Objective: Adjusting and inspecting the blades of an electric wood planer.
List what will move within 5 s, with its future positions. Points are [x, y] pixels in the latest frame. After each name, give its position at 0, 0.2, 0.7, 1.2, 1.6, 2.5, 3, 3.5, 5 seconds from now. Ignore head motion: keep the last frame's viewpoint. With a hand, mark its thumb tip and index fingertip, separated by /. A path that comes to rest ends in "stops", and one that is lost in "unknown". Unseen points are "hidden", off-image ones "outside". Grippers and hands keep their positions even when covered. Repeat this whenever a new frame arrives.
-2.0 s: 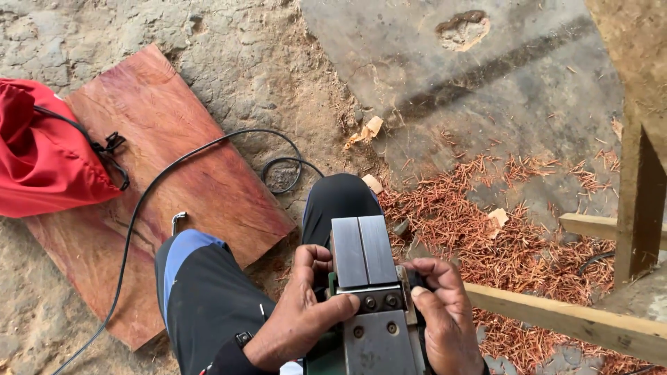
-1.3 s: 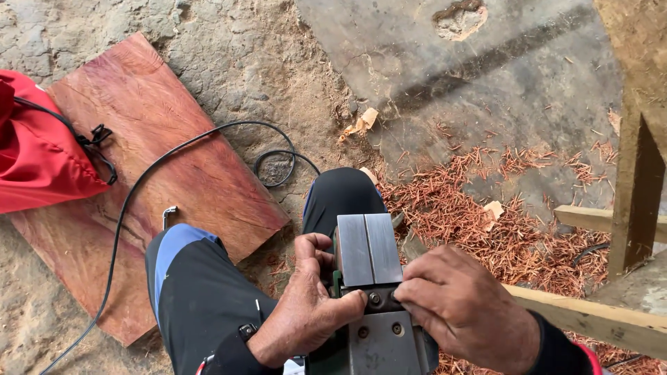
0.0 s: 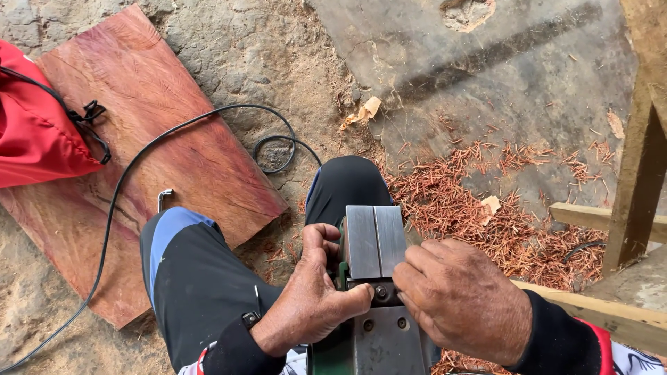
green electric wood planer: [381, 308] [382, 309] [384, 311] [383, 312] [384, 311] [373, 306] [378, 303] [365, 296] [352, 172]
left hand: [365, 290]/[338, 235] [367, 291]/[339, 235] [368, 291]/[340, 235] [370, 294]/[339, 237] [365, 292]/[338, 238] [338, 296]/[332, 289] [344, 296]/[338, 284] [290, 281]/[296, 247] [315, 158]/[313, 140]
right hand: [406, 303]/[412, 288] [405, 303]/[411, 289] [395, 306]/[402, 294] [390, 308]/[394, 294] [408, 294]/[409, 280] [403, 306]/[412, 295] [414, 300]/[415, 287] [419, 271]/[403, 256] [382, 140]/[380, 146]

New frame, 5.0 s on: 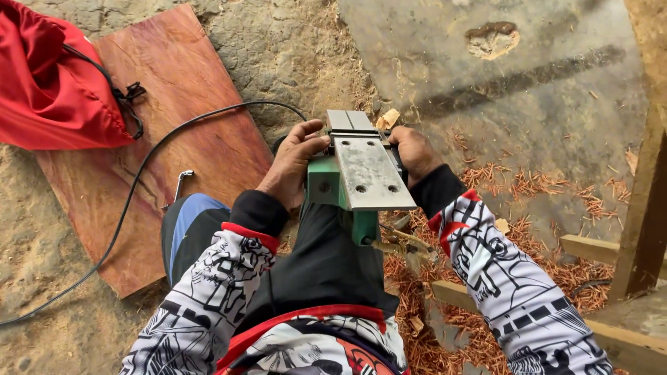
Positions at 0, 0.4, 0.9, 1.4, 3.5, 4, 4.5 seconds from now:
green electric wood planer: [359, 161] [360, 160] [360, 157] [348, 163] [344, 150] [339, 148] [346, 149]
metal combination square: outside outside outside outside hidden hidden [528, 129]
left hand: [325, 138]/[326, 126] [335, 171]/[340, 126] [332, 187]/[337, 124] [319, 190]/[327, 131] [314, 185]/[317, 116] [309, 184]/[311, 115] [317, 187]/[315, 116]
right hand: [391, 136]/[387, 142] [390, 134]/[387, 139] [390, 133]/[387, 138] [471, 121]/[461, 120] unknown

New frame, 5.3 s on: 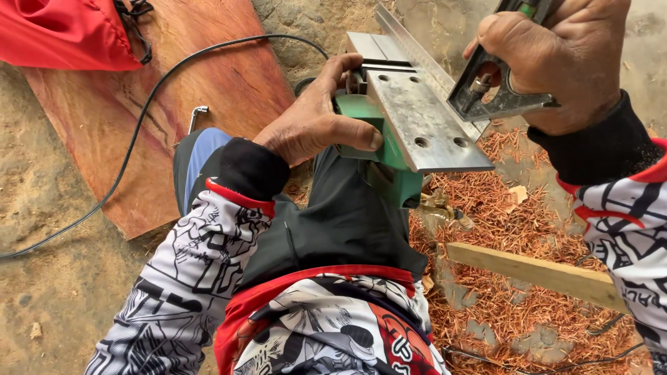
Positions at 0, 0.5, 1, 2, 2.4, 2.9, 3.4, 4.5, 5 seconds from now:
metal combination square: [474, 85] [475, 94] [475, 98] [452, 92] [420, 94] [417, 102] [425, 95] [467, 96] [465, 97]

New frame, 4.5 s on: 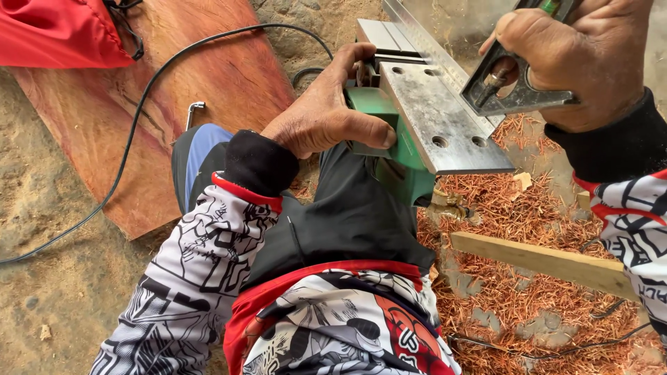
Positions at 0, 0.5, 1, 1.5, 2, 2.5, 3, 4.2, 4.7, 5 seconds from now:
metal combination square: [483, 81] [481, 83] [443, 73] [441, 77] [440, 77] [438, 76] [476, 67] [654, 10] hidden hidden
right hand: [519, 50]/[512, 44] [512, 46]/[506, 41] [481, 42]/[473, 30] [457, 56]/[456, 31] [453, 55]/[456, 33] [470, 49]/[459, 51] [523, 5]/[525, 27] outside unknown

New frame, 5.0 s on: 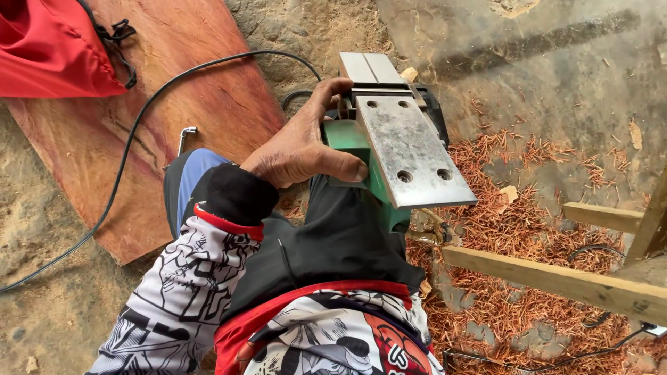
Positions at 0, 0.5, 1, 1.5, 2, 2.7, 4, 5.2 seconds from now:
green electric wood planer: [388, 129] [396, 143] [389, 207] [380, 235] [381, 249] [386, 247] [384, 247] [377, 245]
left hand: [359, 172]/[360, 85] [364, 186]/[366, 93] [351, 259]/[356, 151] [361, 224]/[347, 161] [366, 222]/[344, 172] [374, 226]/[348, 181] [372, 227]/[345, 183] [348, 221]/[345, 189]

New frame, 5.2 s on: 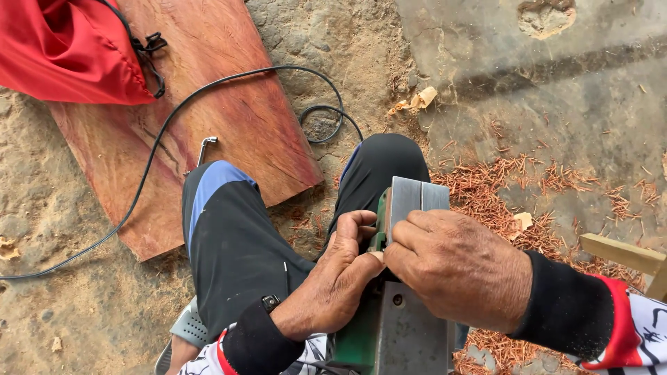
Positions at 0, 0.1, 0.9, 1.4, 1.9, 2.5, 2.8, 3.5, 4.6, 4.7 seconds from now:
green electric wood planer: [409, 292] [408, 292] [414, 305] [432, 290] [432, 290] [432, 290] [389, 278] [371, 266] [376, 268] [376, 270]
L-shaped chrome socket wrench: [204, 148] [204, 148] [204, 148] [213, 151] [223, 99] [637, 256] [458, 248] [442, 238] [418, 258] [418, 260]
left hand: [378, 257]/[375, 218] [378, 257]/[376, 219] [296, 180]/[303, 182] [219, 163]/[203, 165] [230, 122]/[241, 122] [344, 231]/[319, 160] [344, 272]/[349, 231] [355, 245]/[327, 223] [364, 255]/[333, 220] [364, 258]/[334, 221]
right hand: [406, 281]/[408, 269] [406, 281]/[407, 268] [370, 320]/[367, 313] [508, 318]/[519, 306] [532, 289]/[521, 251] [653, 275]/[592, 263] [465, 261]/[443, 245] [452, 259]/[438, 237] [420, 260]/[424, 276] [419, 263]/[423, 279]

